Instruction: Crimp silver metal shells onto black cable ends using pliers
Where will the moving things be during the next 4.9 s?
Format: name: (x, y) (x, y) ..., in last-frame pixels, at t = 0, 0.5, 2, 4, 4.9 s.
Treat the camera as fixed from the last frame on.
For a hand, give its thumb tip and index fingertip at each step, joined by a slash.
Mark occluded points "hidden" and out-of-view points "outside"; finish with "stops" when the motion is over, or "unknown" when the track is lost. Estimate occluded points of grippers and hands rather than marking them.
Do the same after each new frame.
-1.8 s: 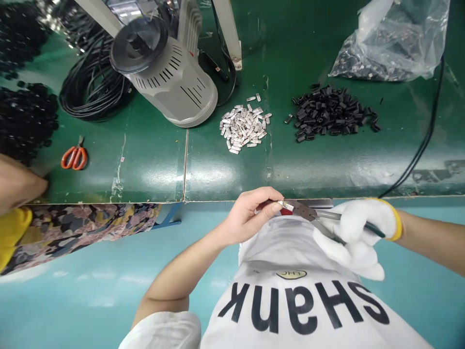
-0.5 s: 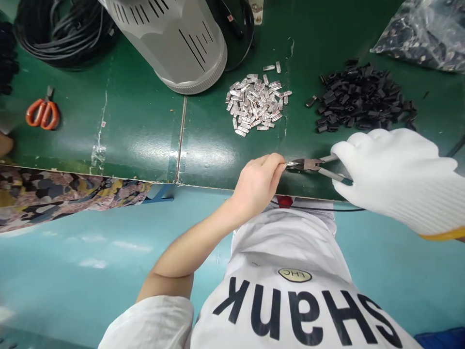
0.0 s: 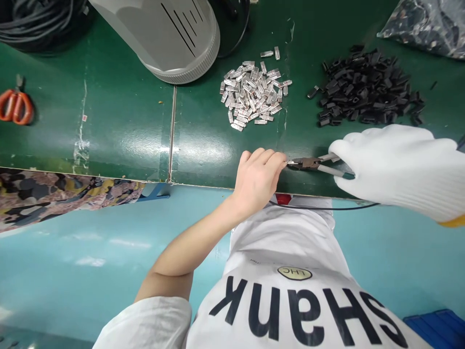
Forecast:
green-handled pliers: (325, 165) (323, 167) (321, 172) (318, 173) (315, 172)
black cable with silver end: (363, 207) (361, 205) (362, 207) (349, 212) (384, 213)
left hand: (285, 161)/(283, 165) (280, 161)/(281, 168) (281, 169)/(282, 172) (281, 171)/(287, 172) (286, 171)/(288, 174)
right hand: (342, 171)/(360, 162) (342, 171)/(355, 164) (340, 185)/(348, 178) (343, 179)/(339, 175) (334, 187)/(343, 178)

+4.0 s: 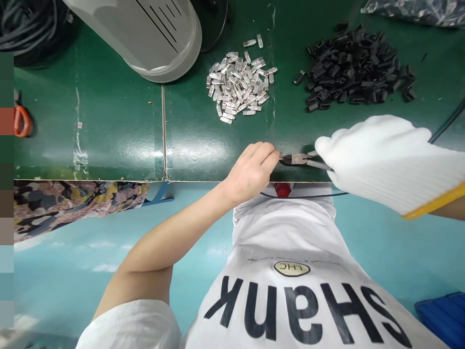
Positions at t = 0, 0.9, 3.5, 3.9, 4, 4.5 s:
green-handled pliers: (311, 160) (309, 159) (309, 131) stops
black cable with silver end: (341, 194) (376, 190) (428, 196) (423, 185) (394, 190) (391, 185)
left hand: (272, 160)/(279, 160) (276, 159)/(280, 162) (253, 137)/(254, 127) (263, 138)/(260, 134) (266, 140)/(264, 136) (268, 144)/(271, 137)
right hand: (333, 161)/(331, 159) (327, 171)/(336, 162) unknown

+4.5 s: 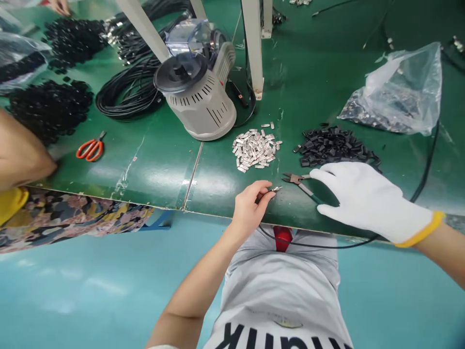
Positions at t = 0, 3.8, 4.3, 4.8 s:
green-handled pliers: (307, 185) hidden (309, 205) (308, 206)
black cable with silver end: (367, 240) (328, 239) (335, 240) (330, 240)
left hand: (272, 193)/(274, 188) (271, 198)/(275, 202) stops

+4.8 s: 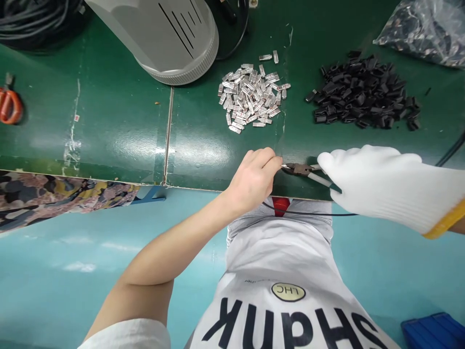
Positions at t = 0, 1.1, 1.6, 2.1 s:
black cable with silver end: (350, 214) (351, 213) (334, 214) (334, 214)

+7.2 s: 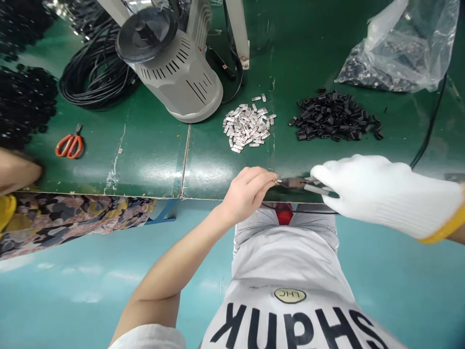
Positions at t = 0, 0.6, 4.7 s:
green-handled pliers: (311, 185) (299, 176) (297, 177)
black cable with silver end: (420, 153) (324, 205) (348, 195)
left hand: (272, 184)/(279, 181) (266, 168)/(271, 173) (267, 180)/(271, 176)
right hand: (330, 190)/(335, 186) (324, 174)/(328, 173) (309, 189)/(313, 188)

